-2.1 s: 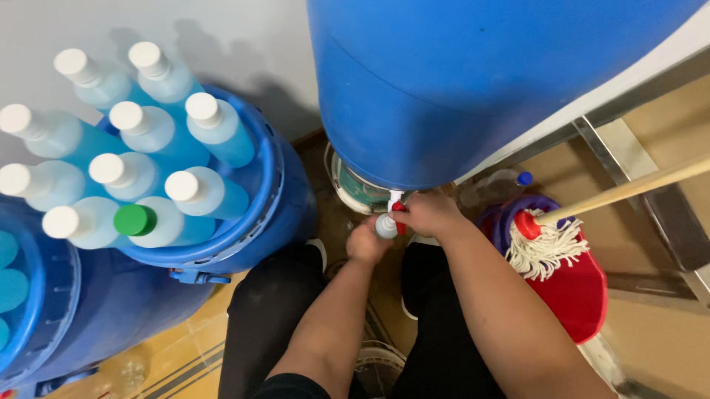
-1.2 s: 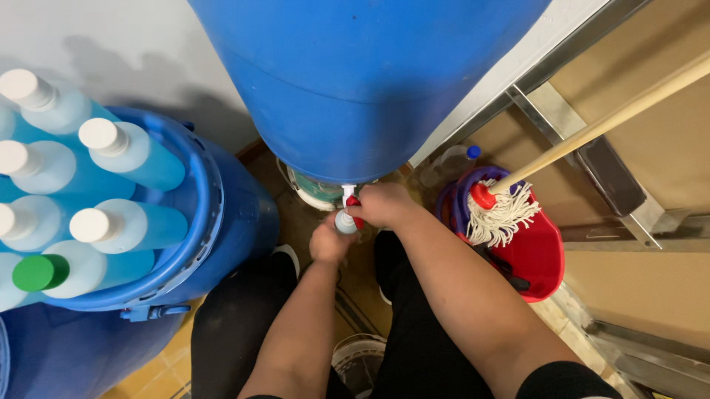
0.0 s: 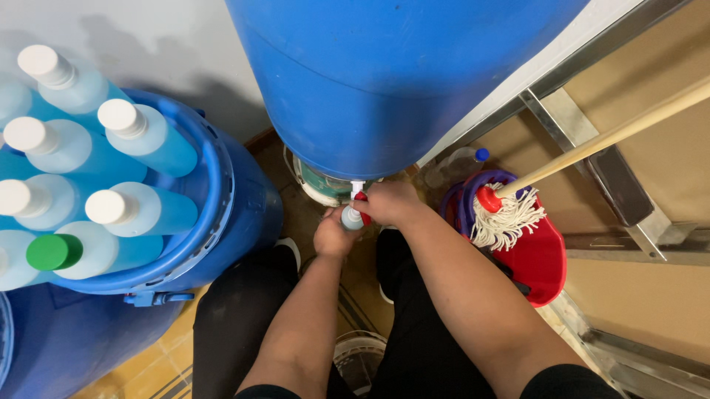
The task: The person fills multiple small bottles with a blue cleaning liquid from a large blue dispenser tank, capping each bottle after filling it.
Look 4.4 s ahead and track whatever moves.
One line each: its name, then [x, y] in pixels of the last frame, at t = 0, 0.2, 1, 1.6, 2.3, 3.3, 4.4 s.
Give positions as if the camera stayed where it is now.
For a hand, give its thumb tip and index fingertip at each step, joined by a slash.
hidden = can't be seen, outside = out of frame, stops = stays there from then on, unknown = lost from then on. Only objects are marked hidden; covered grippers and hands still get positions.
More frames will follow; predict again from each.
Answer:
small translucent plastic bottle: [352, 219] [352, 220] [352, 219] [349, 237] [344, 270] outside outside
left hand: [362, 231]/[353, 209] [361, 232]/[353, 210] [363, 232]/[353, 210] [349, 225]/[345, 215] [365, 343]/[337, 275] outside outside
right hand: [349, 204]/[374, 209] [349, 204]/[376, 209] [347, 201]/[374, 228] [360, 186]/[340, 210] [332, 335]/[348, 261] outside outside

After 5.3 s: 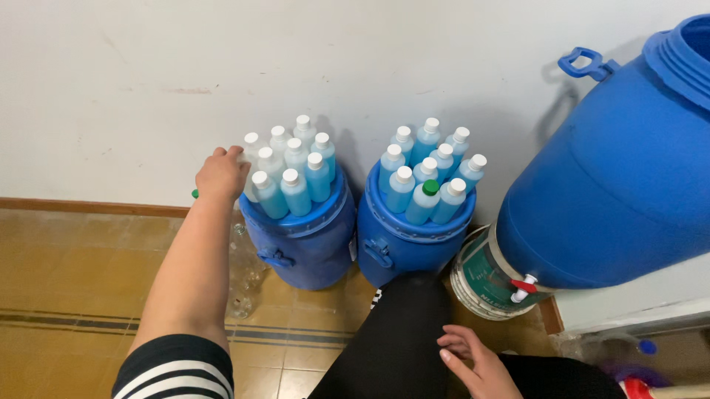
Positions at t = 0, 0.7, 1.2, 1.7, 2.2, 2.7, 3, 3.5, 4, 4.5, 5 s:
small translucent plastic bottle: [245, 177] [435, 383] [523, 373] [542, 334] [486, 319] [504, 306] stops
white bottle cap: [237, 155] [415, 350] [573, 353] hidden hidden hidden hidden hidden hidden hidden hidden
left hand: [244, 162]/[240, 151] [416, 363]/[420, 339] [524, 353]/[539, 347] [535, 323]/[534, 308] [484, 328]/[482, 317] [510, 323]/[496, 300] [511, 323]/[505, 302] stops
right hand: [445, 350]/[442, 330] [428, 398]/[425, 318] [492, 375]/[514, 343] [526, 327]/[542, 315] [523, 304]/[529, 314] [507, 275]/[520, 304] [501, 289]/[525, 305] [515, 306]/[529, 308] [518, 288]/[530, 307] stops

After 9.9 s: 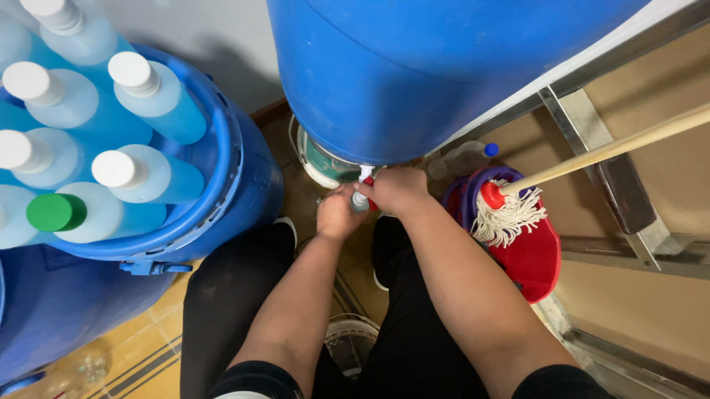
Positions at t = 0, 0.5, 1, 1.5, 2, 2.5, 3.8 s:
small translucent plastic bottle: [358, 202] [360, 202] [360, 201] [359, 204] [357, 206] [340, 243] [223, 380]
red tap handle: [371, 192] [372, 194] [372, 196] [361, 195] [355, 194] [363, 193] [363, 193]
left hand: [367, 209]/[359, 186] [368, 210]/[359, 188] [369, 211]/[361, 187] [361, 214]/[360, 186] [358, 217]/[350, 208] [349, 288]/[346, 242] outside
right hand: [354, 187]/[385, 196] [355, 187]/[382, 217] [354, 186]/[381, 216] [359, 176]/[355, 202] [359, 182]/[359, 223] [325, 307]/[340, 230] outside

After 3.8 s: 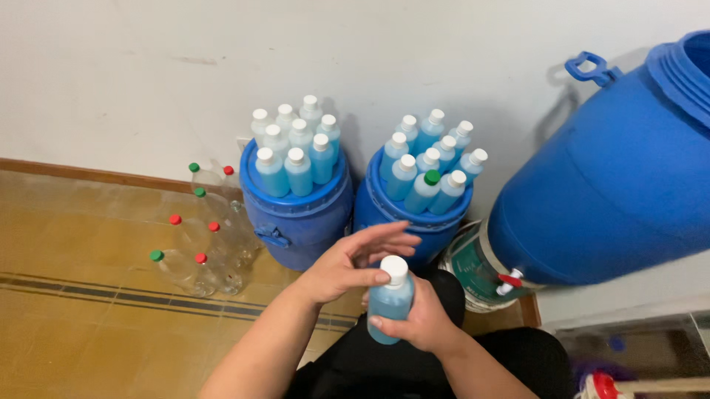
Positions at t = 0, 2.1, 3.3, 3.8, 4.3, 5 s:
small translucent plastic bottle: [389, 304] [246, 161] hidden hidden hidden hidden
small translucent plastic bottle: [263, 130] [255, 133] [552, 341] [545, 295] [496, 296] [501, 297]
white bottle cap: [260, 114] [252, 115] [595, 307] hidden hidden hidden
left hand: [387, 276]/[406, 226] [257, 127]/[254, 116] [531, 318]/[544, 290] [524, 328]/[506, 307] [477, 314]/[473, 300] [492, 317]/[480, 299]
right hand: [370, 318]/[370, 292] [440, 300]/[430, 291] [492, 348]/[516, 332] [499, 311]/[520, 302] [507, 275]/[508, 301] [500, 280]/[520, 302]

